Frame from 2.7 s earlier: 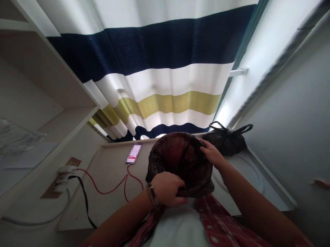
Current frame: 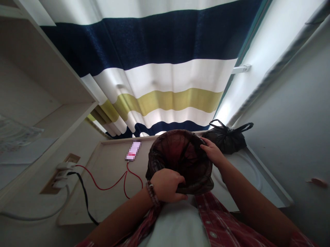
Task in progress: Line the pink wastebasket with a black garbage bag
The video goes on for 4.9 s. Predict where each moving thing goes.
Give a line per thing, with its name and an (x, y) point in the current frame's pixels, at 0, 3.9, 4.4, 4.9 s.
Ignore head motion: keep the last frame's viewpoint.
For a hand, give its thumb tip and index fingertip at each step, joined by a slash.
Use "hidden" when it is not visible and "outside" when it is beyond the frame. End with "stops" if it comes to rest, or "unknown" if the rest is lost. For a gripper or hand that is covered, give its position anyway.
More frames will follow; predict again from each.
open black garbage bag: (179, 162) (176, 155) stops
right hand: (200, 146)/(198, 137) (200, 145)/(202, 133) (198, 147)/(198, 140) (205, 158)/(203, 157)

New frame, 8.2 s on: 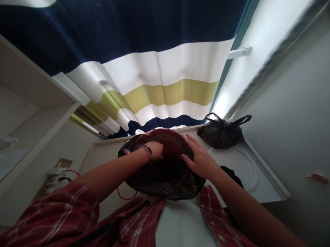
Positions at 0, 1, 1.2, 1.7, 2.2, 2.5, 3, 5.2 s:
pink wastebasket: (166, 163) (160, 163) (158, 163) (157, 167) (154, 167) (151, 165) (148, 169) (148, 168)
open black garbage bag: (164, 166) (159, 161) (159, 159) (155, 165) (153, 168) (150, 166) (147, 169) (147, 169)
left hand: (164, 153)/(162, 146) (148, 133)/(150, 131) (147, 131)/(148, 132) (140, 178)/(146, 170) (134, 198)/(139, 193) (123, 201)/(128, 200) (123, 174)/(126, 165) (150, 209)/(154, 201)
right hand: (184, 156)/(184, 138) (174, 142)/(171, 131) (174, 142)/(173, 133) (177, 188)/(169, 165) (178, 185)/(176, 171) (179, 184)/(176, 172) (173, 172)/(173, 150) unknown

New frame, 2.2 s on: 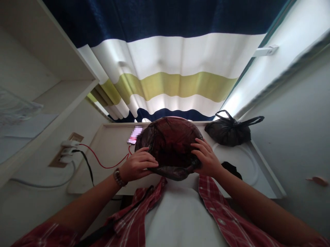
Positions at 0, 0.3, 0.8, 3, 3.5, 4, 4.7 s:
left hand: (153, 170)/(158, 167) (142, 172)/(148, 172) (145, 148)/(148, 141) (169, 180)/(171, 175) (162, 193)/(165, 187) (163, 181)/(162, 171) (169, 184)/(165, 169)
right hand: (192, 167)/(191, 154) (192, 166)/(191, 155) (192, 153)/(193, 134) unknown

